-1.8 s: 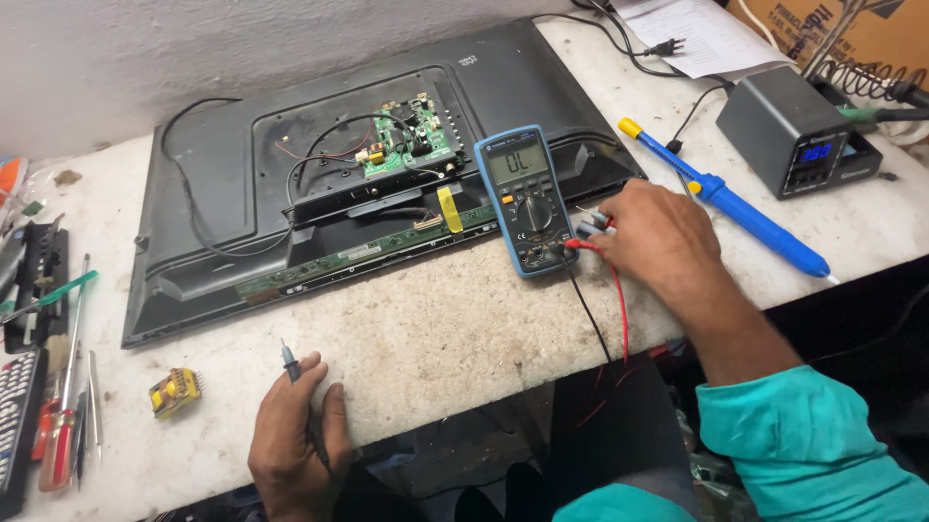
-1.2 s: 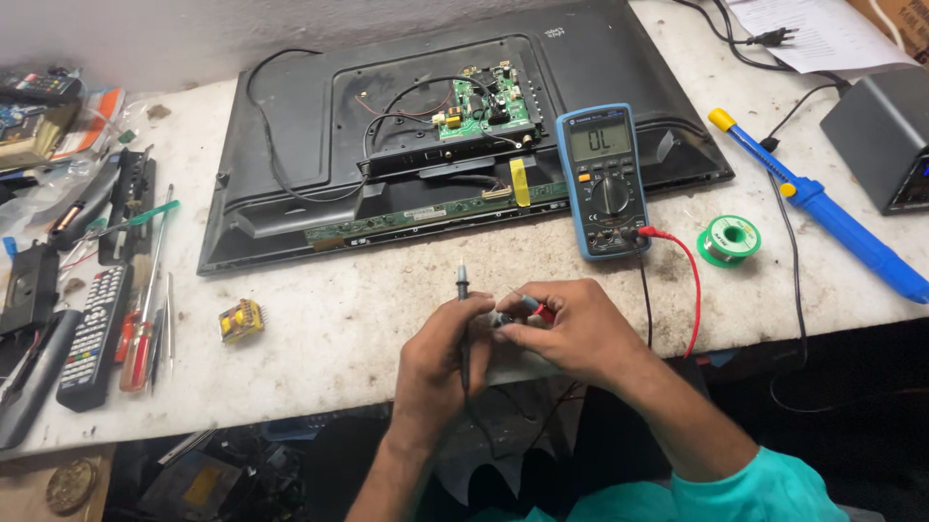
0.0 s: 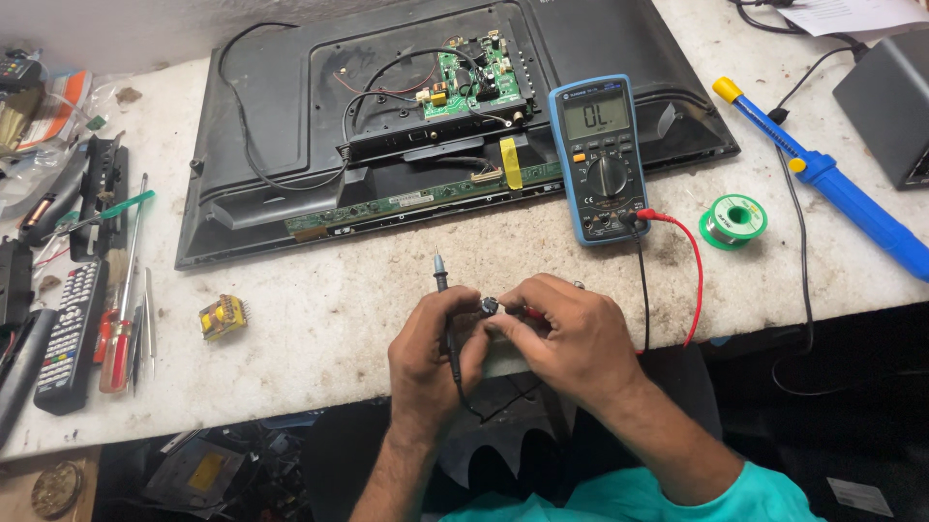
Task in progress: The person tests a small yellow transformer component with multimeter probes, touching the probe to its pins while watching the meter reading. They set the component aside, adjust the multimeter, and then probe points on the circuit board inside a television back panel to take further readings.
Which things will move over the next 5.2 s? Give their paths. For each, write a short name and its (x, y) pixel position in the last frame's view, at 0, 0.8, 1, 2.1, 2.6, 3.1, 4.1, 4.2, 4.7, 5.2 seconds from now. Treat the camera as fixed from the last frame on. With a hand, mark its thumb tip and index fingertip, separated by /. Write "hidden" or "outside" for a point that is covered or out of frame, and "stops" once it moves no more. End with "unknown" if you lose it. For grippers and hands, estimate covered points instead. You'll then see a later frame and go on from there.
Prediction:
black multimeter probe with grey tip: (446, 312) (514, 153) (559, 124) (568, 102) (557, 91) (544, 138) (425, 332) (425, 334) (431, 333) (434, 333)
red multimeter probe: (531, 315) hidden hidden hidden hidden hidden (510, 294) (513, 294) (518, 297) (522, 298)
small black and grey capacitor: (489, 306) hidden hidden hidden hidden hidden (480, 277) (482, 278) (488, 279) (492, 280)
left hand: (483, 325)/(471, 296) (558, 185)/(545, 174) (608, 153)/(580, 155) (615, 131)/(587, 139) (603, 117)/(575, 129) (563, 135)/(563, 99) (448, 317)/(457, 302) (449, 321)/(460, 306) stops
right hand: (495, 322)/(507, 307) (504, 325)/(525, 309) (517, 334)/(535, 314) (529, 318)/(534, 288) (519, 313)/(524, 285) (502, 291)/(509, 275) (476, 290)/(494, 278) (479, 291)/(495, 278) (483, 291)/(492, 274) (486, 292)/(494, 272)

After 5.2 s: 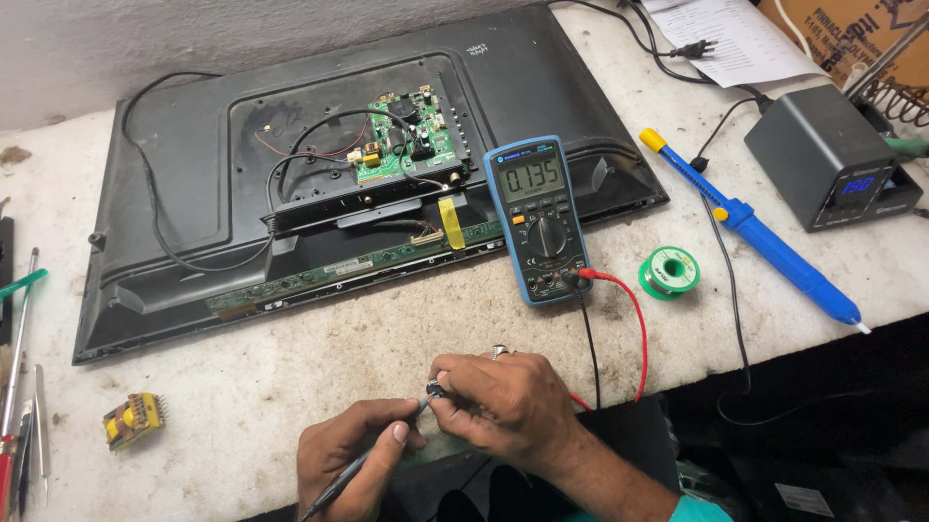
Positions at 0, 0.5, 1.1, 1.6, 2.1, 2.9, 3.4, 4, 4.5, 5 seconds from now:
black multimeter probe with grey tip: (380, 442) (380, 441) (397, 391) (391, 389) (382, 390) (389, 400) (406, 402) (411, 399) (390, 424) (395, 422)
red multimeter probe: (470, 406) (469, 403) hidden hidden (470, 351) (473, 351) (495, 371) (488, 375) (465, 377) (468, 380)
small black and grey capacitor: (437, 389) (435, 388) (452, 376) (446, 357) (433, 365) (444, 366) (454, 366) (447, 367) (439, 365) (439, 367)
left hand: (397, 430)/(409, 408) (395, 430)/(407, 408) (449, 420)/(427, 373) (438, 390)/(427, 359) (416, 384)/(418, 357) (432, 395)/(426, 370) (443, 395)/(434, 376) (441, 394)/(435, 376) (408, 412)/(414, 383) (411, 412)/(418, 382)
right hand: (432, 404)/(439, 379) (432, 402)/(439, 379) (464, 379)/(450, 342) (470, 353)/(459, 335) (468, 367)/(456, 343) (475, 366)/(465, 339) (458, 384)/(459, 351) (448, 379)/(448, 359) stops

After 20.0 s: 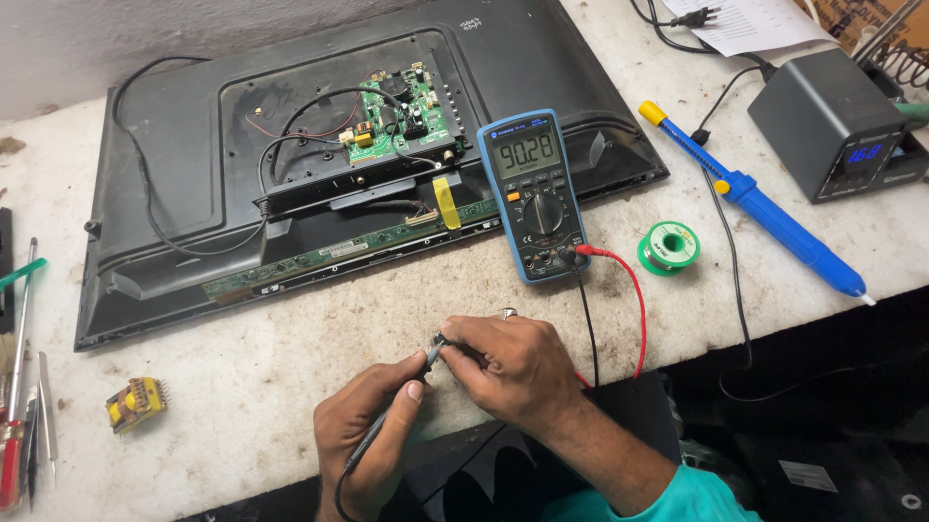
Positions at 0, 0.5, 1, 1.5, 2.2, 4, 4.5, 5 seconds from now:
black multimeter probe with grey tip: (401, 394) (401, 394) (402, 394) (402, 394) (356, 393) outside hidden hidden
red multimeter probe: (472, 354) (472, 354) (473, 353) (474, 354) (482, 358) hidden (585, 510) outside
small black and grey capacitor: (438, 339) (439, 339) (439, 338) (440, 341) (382, 379) hidden hidden hidden
right hand: (446, 353)/(449, 334) (445, 354)/(446, 334) (447, 353)/(448, 334) (446, 354)/(447, 333) (443, 366)/(449, 349) (525, 398)/(502, 376) (555, 516)/(534, 494) outside/(574, 483)

